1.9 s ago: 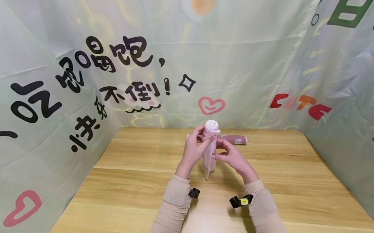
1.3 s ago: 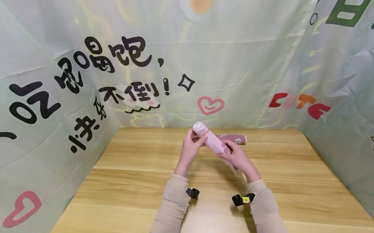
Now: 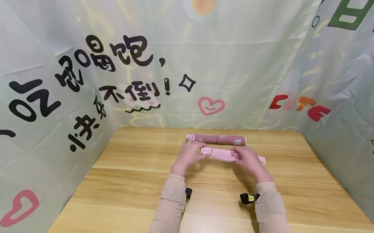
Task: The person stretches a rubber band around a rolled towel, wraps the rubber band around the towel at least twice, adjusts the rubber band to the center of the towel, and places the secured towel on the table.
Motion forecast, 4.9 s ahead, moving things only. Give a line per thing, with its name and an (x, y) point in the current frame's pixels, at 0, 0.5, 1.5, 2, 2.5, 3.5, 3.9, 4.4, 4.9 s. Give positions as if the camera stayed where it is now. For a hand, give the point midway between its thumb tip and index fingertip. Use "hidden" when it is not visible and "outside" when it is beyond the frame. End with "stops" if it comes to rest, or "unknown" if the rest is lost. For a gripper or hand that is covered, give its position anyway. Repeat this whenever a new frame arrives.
thin brown rubber band: (211, 153) (211, 153) (212, 153) (217, 152) (216, 150) (218, 150) (225, 151) (221, 149) (219, 148)
right hand: (237, 158) (230, 154) (216, 155) (226, 154) (223, 151) (225, 151) (232, 152) (224, 147) (225, 150)

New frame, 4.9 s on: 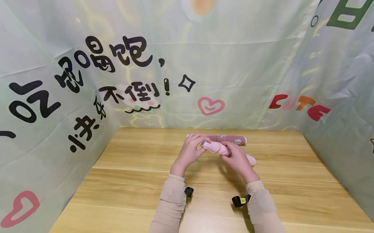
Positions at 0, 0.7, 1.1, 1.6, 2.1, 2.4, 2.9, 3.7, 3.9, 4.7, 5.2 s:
light pink rolled towel: (225, 151) (225, 153) (225, 154) (224, 156) (225, 161) (225, 161) (221, 159) (217, 157) stops
thin brown rubber band: (219, 148) (218, 149) (215, 149) (214, 148) (219, 154) (219, 156) (215, 152) (211, 152) (211, 153) (210, 154) (214, 155)
left hand: (212, 146) (215, 143) (213, 144) (214, 145) (219, 148) (215, 145) (209, 140) (206, 139) (207, 140) (204, 139) (202, 138)
right hand: (225, 150) (226, 152) (223, 149) (220, 148) (224, 156) (227, 158) (224, 152) (214, 156) (214, 158) (212, 160) (218, 160)

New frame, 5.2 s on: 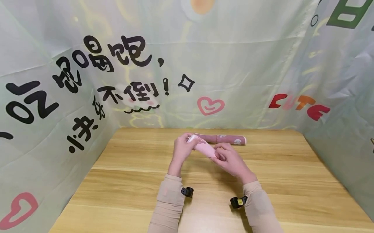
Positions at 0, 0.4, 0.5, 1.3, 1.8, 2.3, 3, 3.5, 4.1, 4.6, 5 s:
left hand: (201, 138) (205, 138) (205, 139) (206, 141) (212, 147) (212, 152) (211, 148) (213, 149) (209, 146) (209, 146) (210, 150)
right hand: (218, 160) (219, 152) (219, 152) (224, 154) (230, 153) (228, 153) (217, 151) (220, 158) (222, 149) (221, 153) (222, 154)

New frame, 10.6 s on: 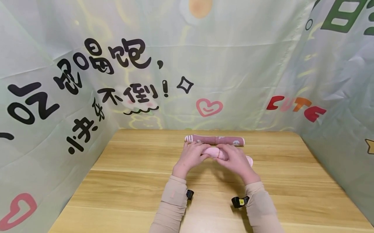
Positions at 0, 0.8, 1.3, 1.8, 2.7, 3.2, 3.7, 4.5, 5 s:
light pink rolled towel: (219, 153) (217, 152) (217, 152) (218, 151) (215, 148) (213, 147) (215, 150) stops
thin brown rubber band: (219, 153) (218, 152) (218, 152) (220, 151) (215, 148) (213, 147) (216, 150) (218, 150) (221, 150)
left hand: (215, 152) (212, 152) (212, 151) (215, 150) (210, 148) (208, 148) (212, 150) stops

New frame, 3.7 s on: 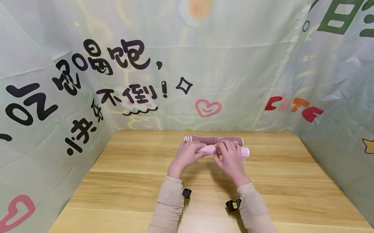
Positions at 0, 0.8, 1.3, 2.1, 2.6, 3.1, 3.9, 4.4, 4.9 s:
right hand: (221, 152) (221, 151) (224, 151) (222, 152) (221, 155) (223, 153) (233, 153) stops

